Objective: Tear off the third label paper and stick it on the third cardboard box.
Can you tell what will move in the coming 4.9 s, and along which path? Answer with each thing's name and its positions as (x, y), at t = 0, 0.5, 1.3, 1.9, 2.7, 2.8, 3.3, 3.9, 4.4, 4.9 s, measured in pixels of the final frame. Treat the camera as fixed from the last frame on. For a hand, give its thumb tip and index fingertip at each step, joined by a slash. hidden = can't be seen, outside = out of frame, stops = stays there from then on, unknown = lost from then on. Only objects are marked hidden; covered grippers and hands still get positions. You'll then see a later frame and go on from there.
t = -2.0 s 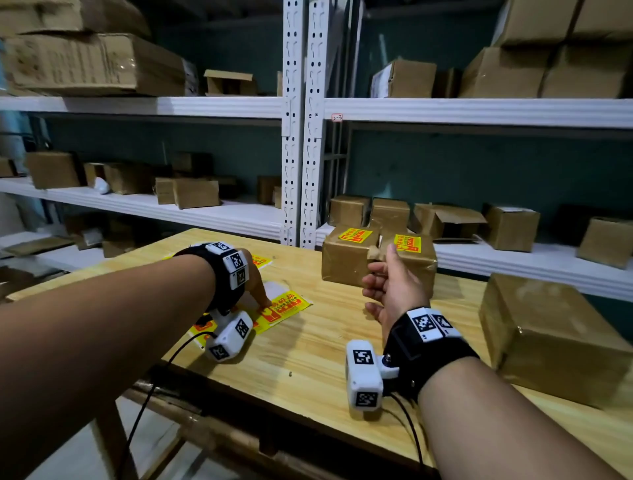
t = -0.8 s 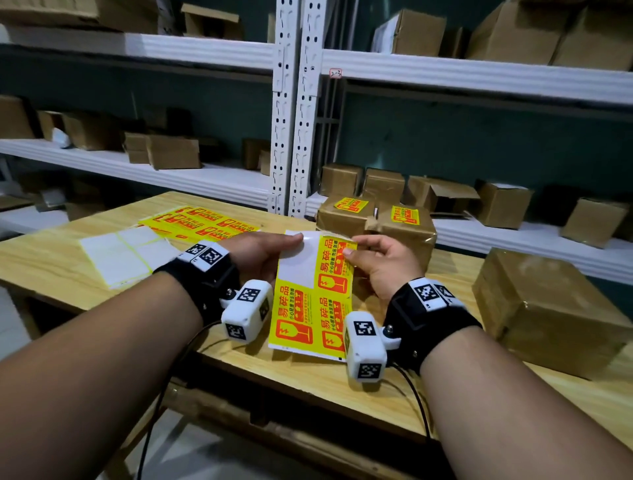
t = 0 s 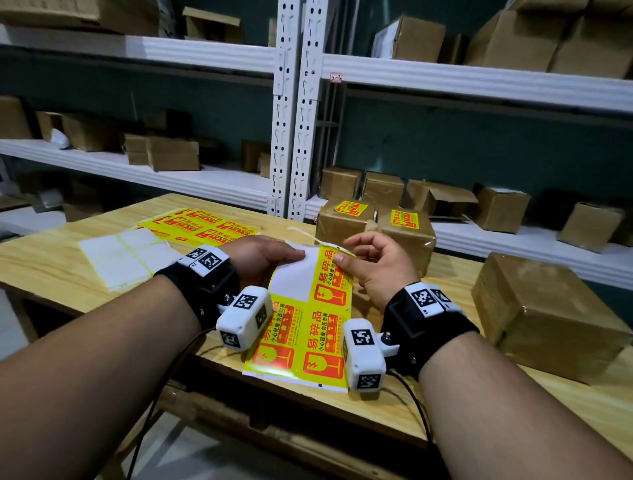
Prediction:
yellow fragile-label sheet with white backing: (303, 313) (299, 317) (307, 302) (320, 284) (278, 261) (254, 244) (247, 265) stops
yellow and red fragile label: (332, 277) (331, 285) (334, 271) (365, 244) (367, 237) (362, 241) (356, 245) (586, 296) (590, 256) outside
left hand: (300, 257)/(311, 269) (309, 261)/(314, 266) (305, 258)/(302, 259) (306, 255)/(299, 260) (253, 227)/(258, 231) (223, 216)/(227, 219) (267, 177)/(261, 204) (560, 302)/(552, 310) (539, 214)/(541, 217) outside/(576, 240)
right hand: (334, 255)/(345, 243) (329, 257)/(332, 255) (338, 243)/(341, 242) (379, 225)/(375, 230) (372, 242)/(371, 242) (366, 243)/(368, 243) (362, 242)/(375, 245) (595, 277)/outside (625, 271)/outside outside

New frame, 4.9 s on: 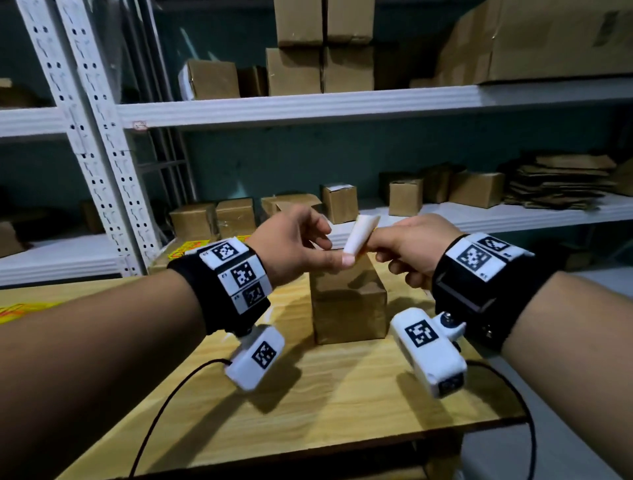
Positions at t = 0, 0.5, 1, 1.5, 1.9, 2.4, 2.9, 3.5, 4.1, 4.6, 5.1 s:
yellow and red fragile label: (360, 236) (345, 245) (342, 260) (342, 267) (341, 270) (339, 271) (339, 270) (342, 271) stops
left hand: (363, 258)/(328, 235) (330, 239)/(326, 235) (336, 245)/(327, 250) (336, 257)/(315, 248) (336, 259)/(323, 253) (335, 252)/(323, 254) (334, 250)/(320, 253) (333, 251)/(321, 253) stops
right hand: (365, 243)/(372, 253) (352, 256)/(366, 267) (351, 266)/(360, 287) (345, 278)/(359, 272) (353, 309)/(327, 276) (327, 339)/(327, 273) (334, 312)/(331, 281) (346, 270)/(344, 252) (351, 295)/(330, 287) (347, 313)/(340, 253) (337, 322)/(347, 249)

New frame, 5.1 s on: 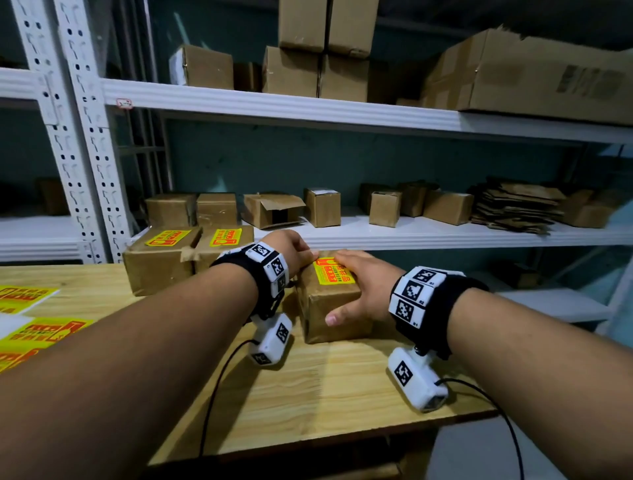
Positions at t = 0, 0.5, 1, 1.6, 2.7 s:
yellow and red fragile label: (333, 271) (313, 263) (292, 246) (282, 239) (274, 237)
taped brown cardboard box: (334, 300) (306, 290) (286, 268) (271, 258) (265, 256)
left hand: (318, 250)/(310, 254) (230, 226)/(223, 221) (153, 232)/(144, 221) (134, 236)/(130, 245) (136, 243)/(132, 240)
right hand: (325, 319)/(335, 249) (308, 302)/(316, 269) (286, 272)/(297, 249) (283, 259)/(286, 240) (290, 253)/(296, 237)

